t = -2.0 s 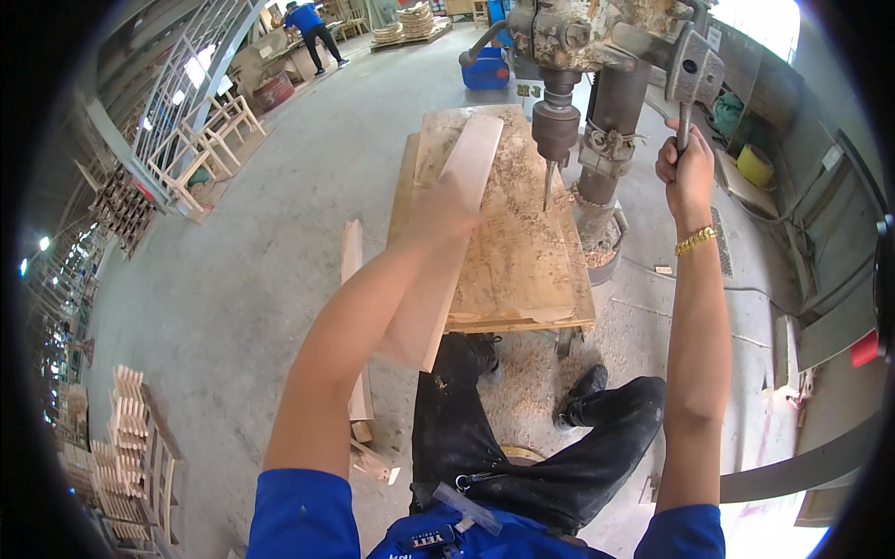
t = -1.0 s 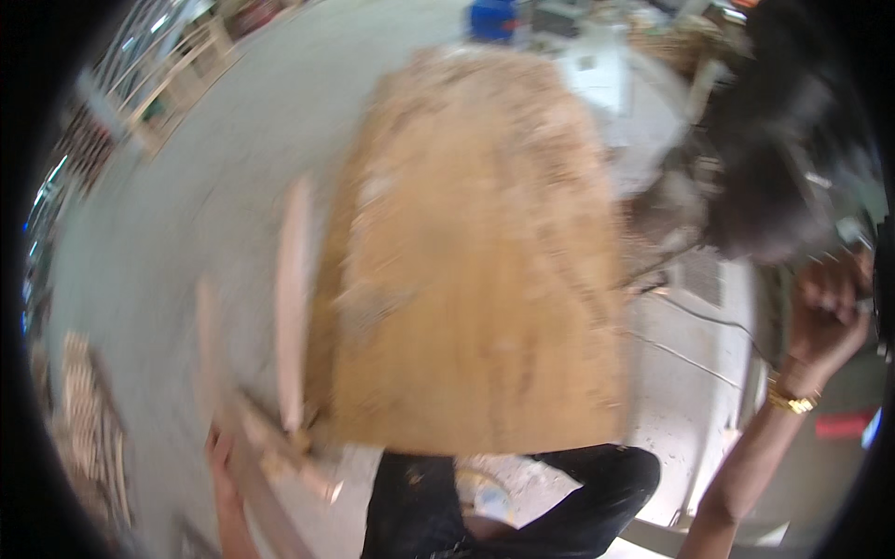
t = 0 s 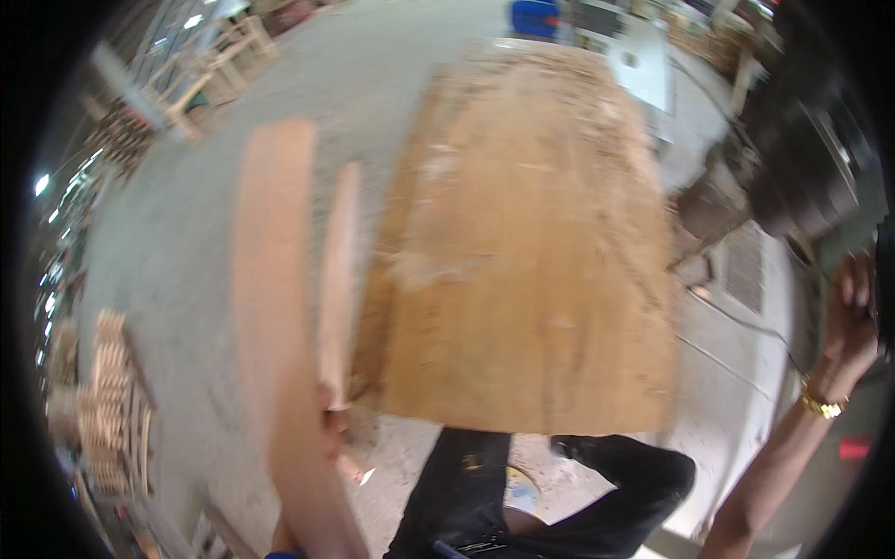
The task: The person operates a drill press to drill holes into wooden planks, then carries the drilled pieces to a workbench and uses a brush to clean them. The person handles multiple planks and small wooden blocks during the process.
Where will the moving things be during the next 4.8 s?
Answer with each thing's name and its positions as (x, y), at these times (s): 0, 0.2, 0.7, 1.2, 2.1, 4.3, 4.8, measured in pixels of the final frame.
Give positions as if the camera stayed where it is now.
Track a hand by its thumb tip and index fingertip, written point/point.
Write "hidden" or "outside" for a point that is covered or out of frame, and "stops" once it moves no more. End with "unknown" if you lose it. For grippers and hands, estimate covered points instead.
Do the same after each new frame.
curved wooden plank: (282, 363) (283, 320) (410, 362) (439, 300) (482, 289) hidden (422, 263)
metal drill press feed lever: (869, 260) hidden (863, 224) (866, 226) (866, 227) hidden (873, 234)
left hand: (304, 394)/(313, 380) (250, 395)/(290, 349) (368, 422)/(374, 325) (344, 353)/(412, 264) (510, 333)/(550, 246) unknown

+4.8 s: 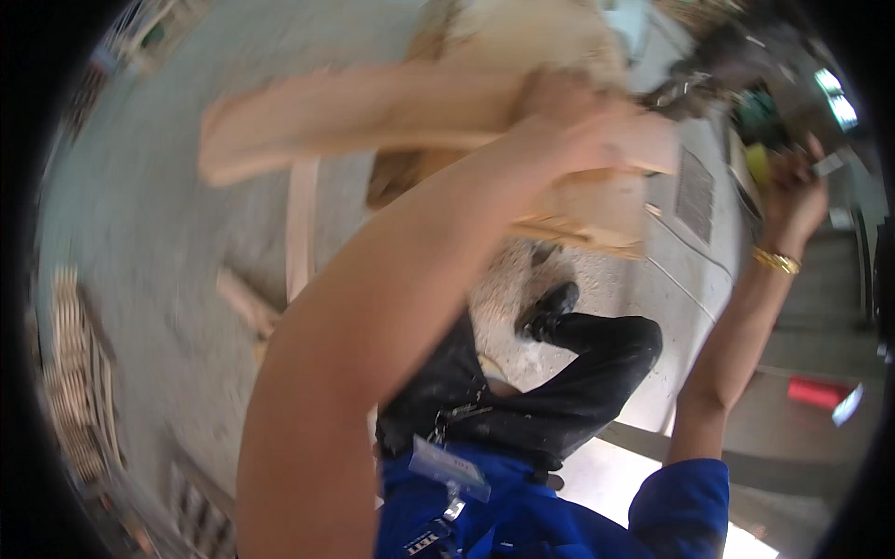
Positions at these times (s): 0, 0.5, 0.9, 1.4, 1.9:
curved wooden plank: (441, 109) (491, 102) (496, 100) (493, 104) (487, 102)
metal drill press feed lever: (825, 165) (803, 175) hidden hidden hidden
left hand: (623, 169)/(616, 105) (553, 165)/(558, 80) (543, 156)/(545, 74) (550, 156)/(552, 75) (553, 158)/(555, 79)
right hand: (814, 155)/(805, 135) (815, 166)/(811, 143) (817, 157)/(810, 138) (832, 151)/(812, 139) (826, 151)/(815, 153)

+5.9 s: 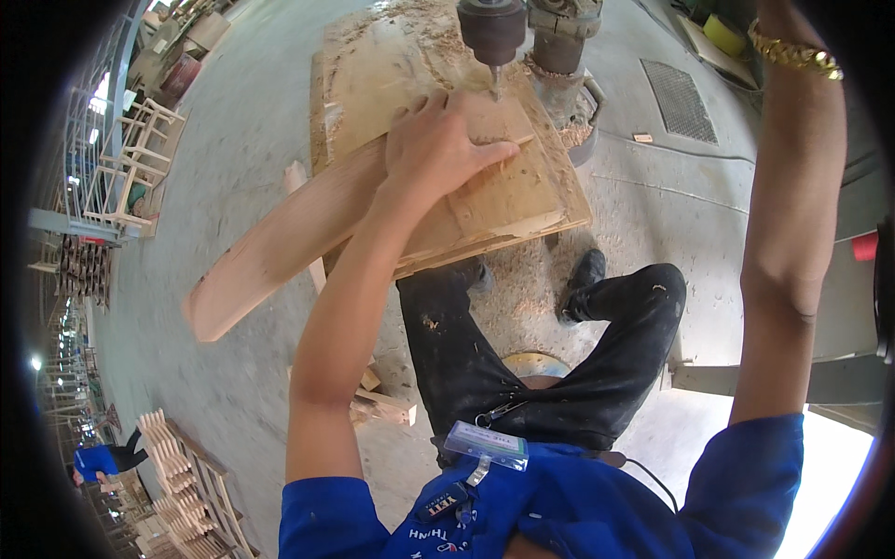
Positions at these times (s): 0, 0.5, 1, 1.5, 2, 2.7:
curved wooden plank: (352, 193) (352, 194) (357, 185) (365, 189) (364, 181) (420, 172)
metal drill press feed lever: hidden hidden hidden (704, 7) outside outside
left hand: (510, 151)/(459, 96) (507, 153)/(459, 93) (507, 152)/(459, 94) (499, 164)/(454, 96) (469, 116)/(434, 46) (485, 141)/(451, 74)

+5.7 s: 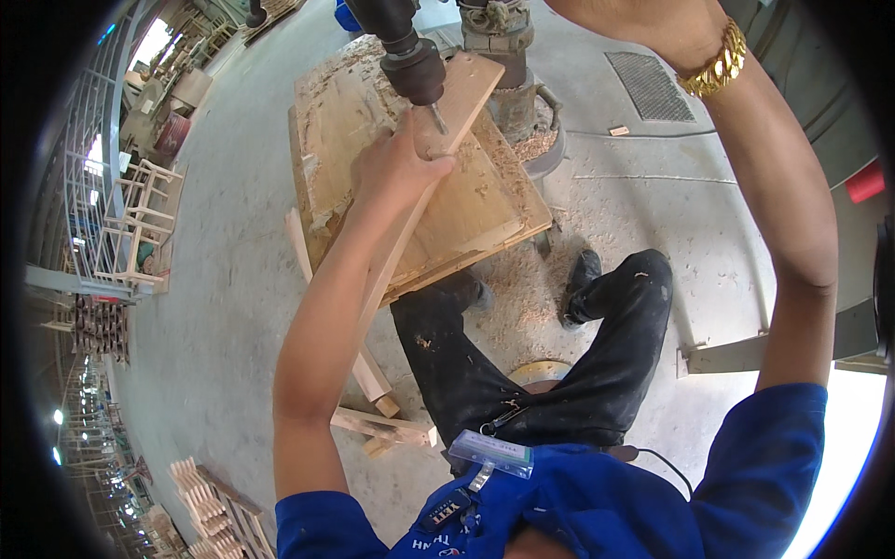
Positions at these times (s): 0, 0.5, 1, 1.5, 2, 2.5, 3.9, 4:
curved wooden plank: (399, 203) (400, 208) (399, 209) (391, 213) (439, 191) (438, 180) (463, 166) (462, 168)
left hand: (451, 163)/(404, 108) (451, 164)/(407, 107) (452, 169)/(402, 112) (391, 292)/(338, 224) (443, 171)/(413, 136) (441, 181)/(422, 143) (455, 174)/(441, 135) (454, 175)/(440, 135)

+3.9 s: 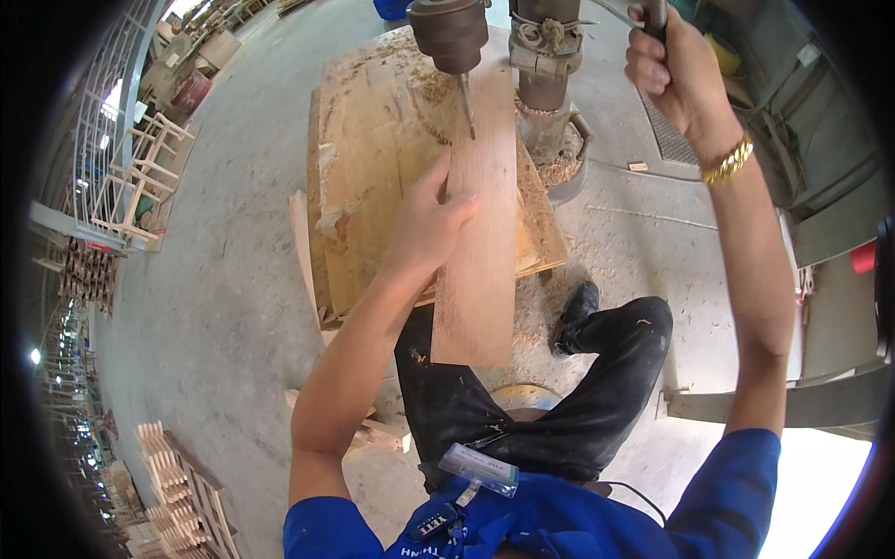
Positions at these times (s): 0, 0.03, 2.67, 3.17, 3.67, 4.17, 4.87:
curved wooden plank: (482, 189) (482, 190) (476, 187) (478, 190) (471, 186) (467, 191) (358, 384)
metal drill press feed lever: (656, 17) (656, 13) hidden hidden hidden (630, 40) (663, 22)
left hand: (474, 197)/(464, 151) (473, 197)/(463, 151) (471, 190)/(475, 163) (473, 193)/(467, 155) (464, 193)/(461, 156) (478, 276)/(435, 189) (340, 493)/(317, 451)

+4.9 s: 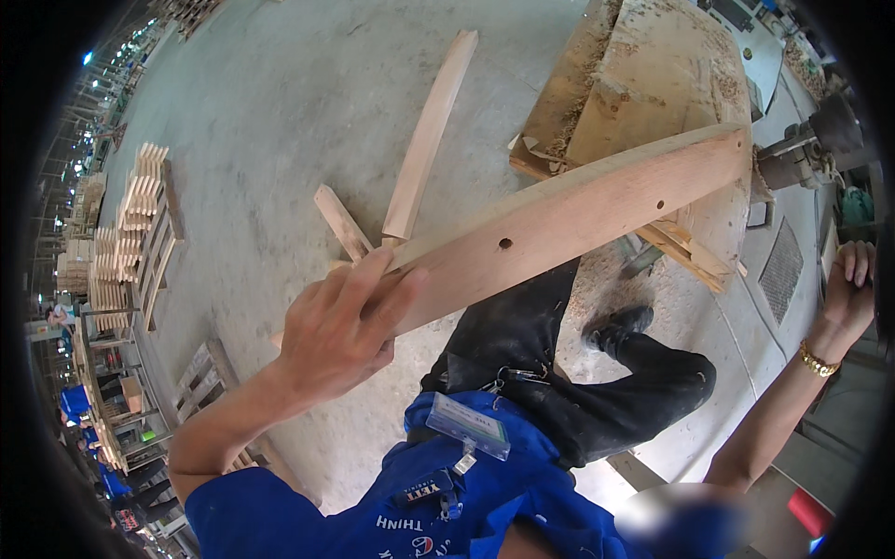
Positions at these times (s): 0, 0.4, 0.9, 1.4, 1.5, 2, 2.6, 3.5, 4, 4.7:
curved wooden plank: (524, 235) (551, 198) (754, 149) (764, 144) (755, 119) (749, 117) (744, 122) (744, 128) (744, 126) (753, 138)
left hand: (372, 329)/(420, 270) (398, 331)/(426, 244) (697, 250)/(689, 143) (711, 251)/(736, 202) (703, 216)/(719, 168) (700, 213)/(710, 165) (691, 212)/(704, 168) (696, 215)/(710, 172) (697, 209)/(712, 172) (695, 206)/(713, 165)

